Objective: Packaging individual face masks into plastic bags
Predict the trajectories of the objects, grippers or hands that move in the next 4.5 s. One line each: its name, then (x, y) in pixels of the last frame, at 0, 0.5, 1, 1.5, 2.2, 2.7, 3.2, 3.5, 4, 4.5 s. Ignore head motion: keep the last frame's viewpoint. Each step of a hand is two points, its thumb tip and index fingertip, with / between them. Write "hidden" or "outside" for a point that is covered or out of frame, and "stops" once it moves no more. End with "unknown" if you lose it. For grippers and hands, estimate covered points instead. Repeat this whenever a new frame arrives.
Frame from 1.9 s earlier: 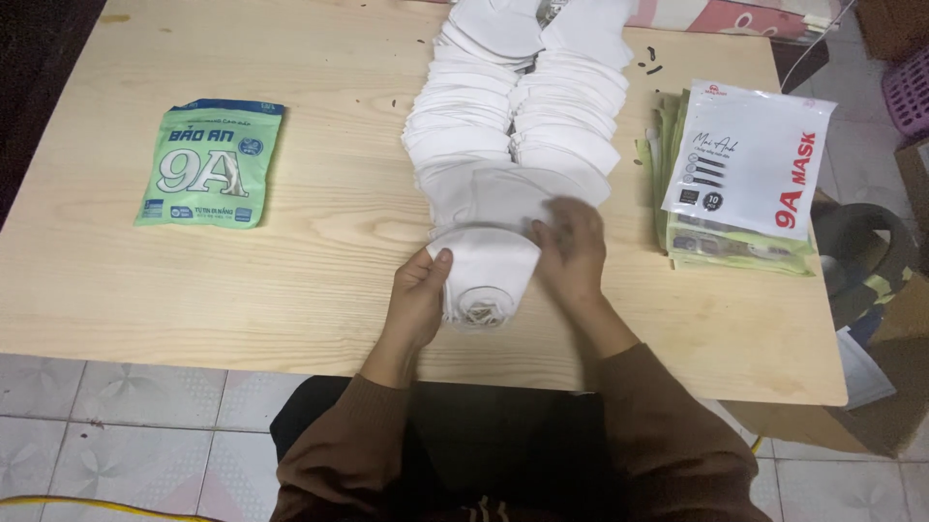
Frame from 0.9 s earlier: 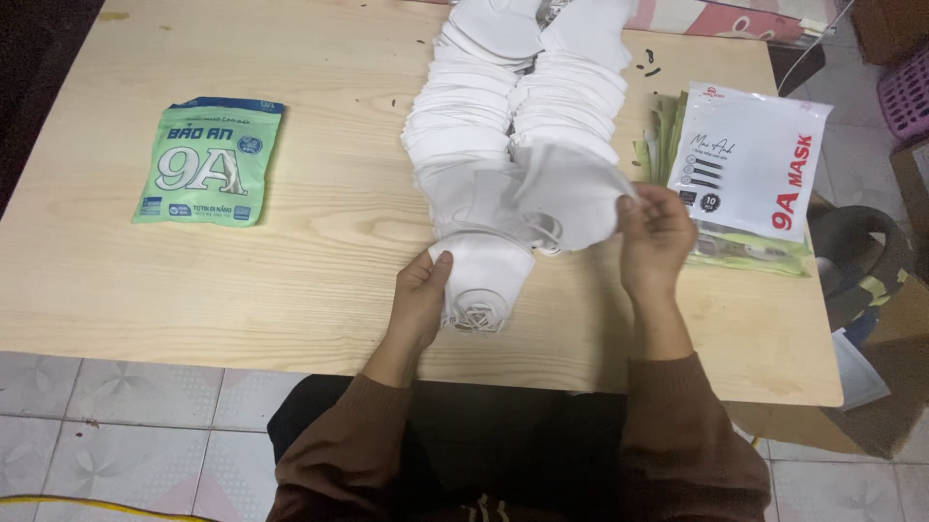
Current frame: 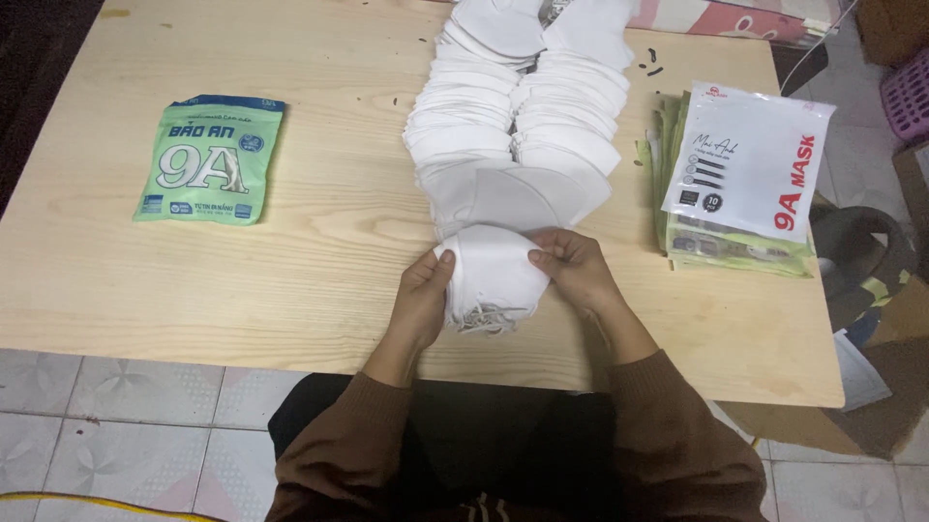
stack of white face masks: (485, 293) (485, 293) (468, 284) (489, 285) (492, 286) (494, 291) (496, 290) (497, 289) (482, 300) (492, 300)
white face mask: (496, 270) (496, 270) (522, 261) (491, 275) hidden hidden hidden hidden hidden hidden
white face mask: hidden hidden hidden (522, 200) (527, 208) (499, 274) hidden hidden hidden hidden
white face mask: hidden hidden hidden hidden hidden (526, 201) (526, 201) (531, 209) (525, 260) (507, 274)
left hand: (449, 250)/(462, 239) (447, 247)/(462, 235) (454, 254)/(463, 236) (460, 253)/(465, 233) (461, 265)/(470, 248) (464, 260)/(470, 253) (463, 262)/(468, 260) (468, 267)/(468, 266) (452, 252)/(468, 252) (450, 249)/(472, 245)
right hand: (525, 251)/(525, 243) (527, 253)/(526, 246) (556, 238)/(559, 228) (518, 256)/(519, 248) (575, 211)/(576, 201) (521, 250)/(523, 244) (545, 226)/(569, 179) (558, 209)/(564, 200) (556, 238)/(561, 223) (534, 252)/(539, 244)

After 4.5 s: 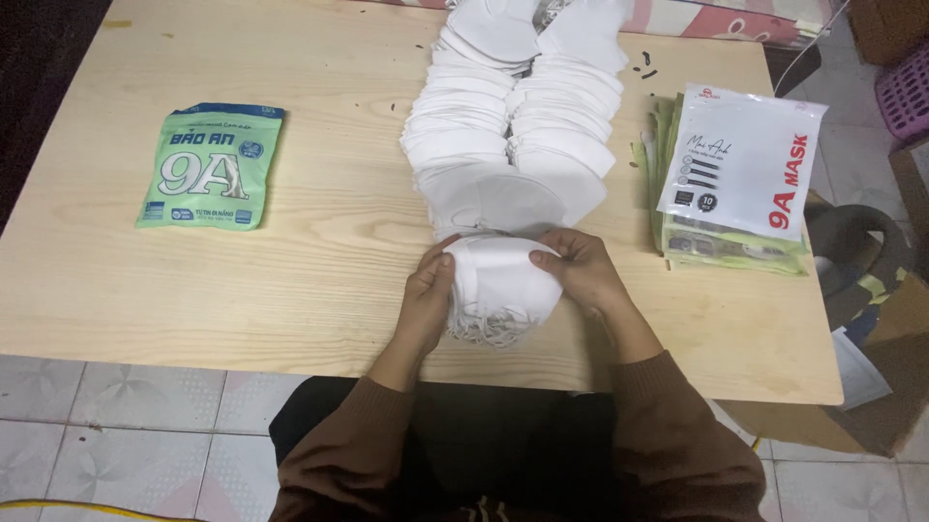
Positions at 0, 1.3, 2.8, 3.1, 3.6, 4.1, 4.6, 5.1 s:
white face mask: hidden (521, 205) (532, 254) (507, 271) (505, 269) (523, 260) (503, 281) (456, 267)
left hand: (447, 252)/(469, 248) (454, 261)/(466, 247) (457, 264)/(469, 256) (452, 262)/(468, 256) (456, 256)/(471, 255) (452, 270)/(461, 262) (450, 256)/(467, 255) (401, 253)/(411, 239)
right hand: (530, 254)/(536, 245) (519, 259)/(521, 252) (566, 234)/(572, 218) (529, 255)/(532, 243) (527, 260)/(528, 248) (547, 245)/(549, 234) (521, 263)/(523, 257) (504, 259)/(520, 233)

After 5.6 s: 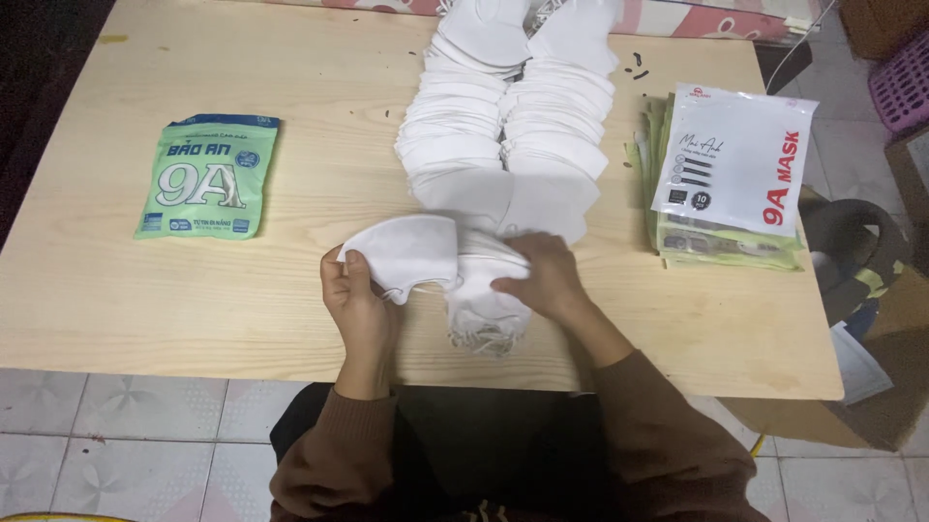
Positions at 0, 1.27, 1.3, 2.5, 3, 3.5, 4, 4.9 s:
stack of white face masks: (489, 294) (532, 229) stops
white face mask: (405, 252) (483, 293) (483, 293) hidden hidden hidden hidden hidden
white face mask: hidden (530, 227) (530, 227) (490, 292) hidden hidden hidden hidden
white face mask: hidden hidden hidden hidden (527, 232) (527, 235) (487, 286) (480, 296)
left hand: (347, 253)/(350, 250) (438, 265)/(451, 263) (438, 265)/(451, 263) (440, 266)/(458, 263) (446, 270)/(461, 263) (436, 265)/(452, 260) (437, 267)/(455, 260) (447, 269)/(456, 260)
right hand: (492, 286)/(503, 242) (541, 232)/(556, 204) (541, 233)/(557, 203) (502, 269)/(507, 262) (541, 236)/(555, 210) (558, 234)/(558, 225) (503, 267)/(506, 266) (489, 274)/(495, 271)

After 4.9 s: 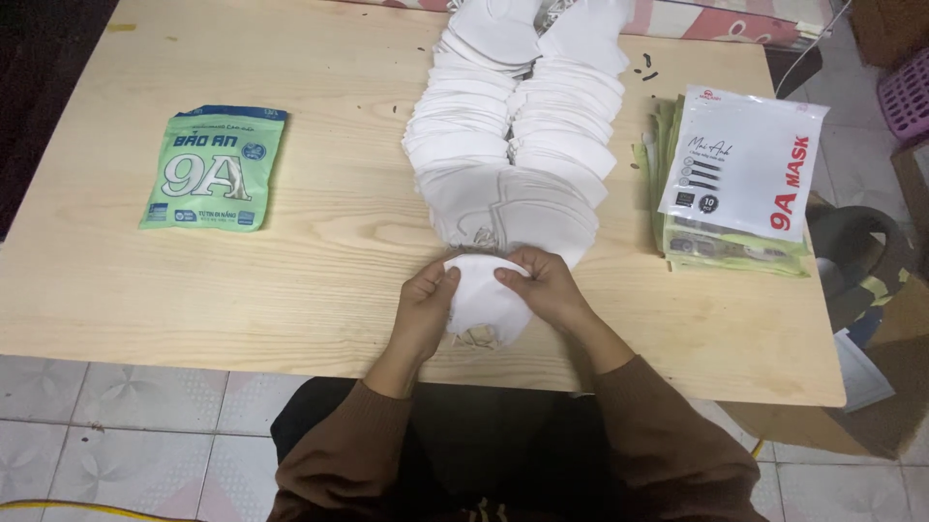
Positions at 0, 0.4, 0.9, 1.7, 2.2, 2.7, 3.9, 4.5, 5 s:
white face mask: hidden (533, 232) (534, 231) (555, 257) (582, 279) (498, 287) (497, 290) (497, 294) hidden
right hand: (496, 271)/(501, 268) (557, 240)/(575, 214) (557, 241)/(565, 226) (585, 234)/(593, 226) (586, 249)/(588, 229) (526, 264)/(531, 257) (521, 267)/(525, 258) (517, 273)/(519, 266) (550, 240)/(568, 209)

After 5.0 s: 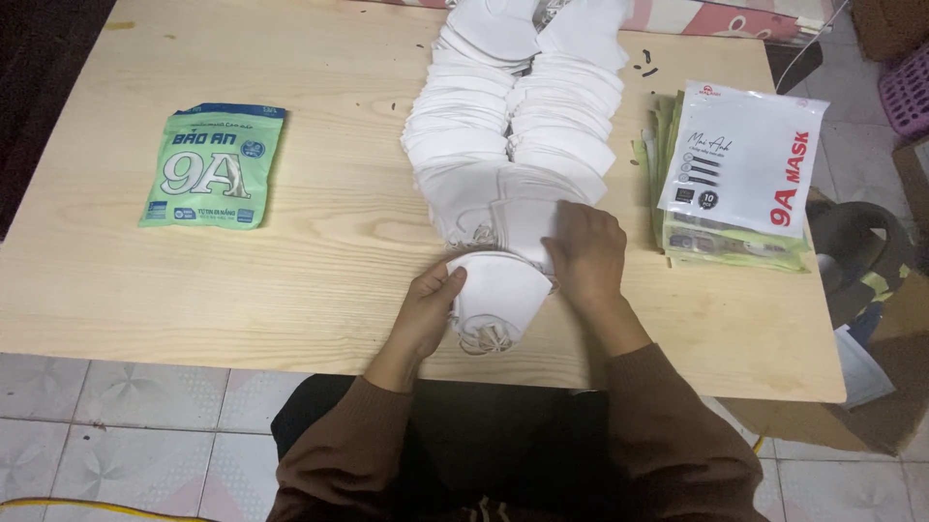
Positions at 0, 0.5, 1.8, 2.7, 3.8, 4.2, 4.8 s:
white face mask: (531, 229) (545, 216) hidden hidden hidden hidden hidden
white face mask: hidden hidden (530, 231) (498, 284) hidden hidden hidden
white face mask: hidden hidden hidden hidden (529, 234) (533, 262) (494, 284)
right hand: (549, 238)/(567, 207) (589, 221)/(604, 214) (556, 237)/(566, 213) (514, 263)/(522, 256) (556, 227)/(562, 218) (548, 241)/(558, 226) (532, 237)/(538, 225)

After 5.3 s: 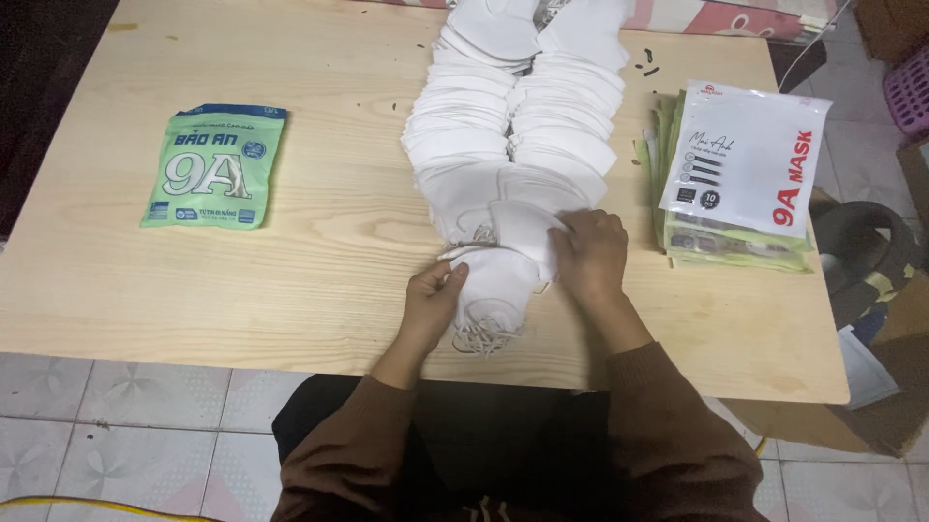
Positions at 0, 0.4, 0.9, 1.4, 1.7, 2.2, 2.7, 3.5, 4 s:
stack of white face masks: (495, 294) (492, 293) (485, 301) (490, 294) (485, 298) (490, 293) (490, 291) (487, 290) (472, 294)
white face mask: (527, 232) (564, 217) (502, 271) (492, 271) (493, 268) (493, 280) hidden hidden hidden
white face mask: hidden hidden hidden hidden hidden hidden (523, 227) (525, 234) (523, 264)
left hand: (457, 269)/(464, 268) (462, 266)/(469, 267) (446, 268)/(457, 258) stops
right hand: (555, 230)/(563, 220) (606, 210)/(622, 204) (533, 244)/(539, 235) (520, 249)/(526, 244) (526, 244)/(532, 236) (519, 254)/(523, 247) (545, 226)/(548, 214) (552, 231)/(553, 219) (538, 241)/(547, 230)

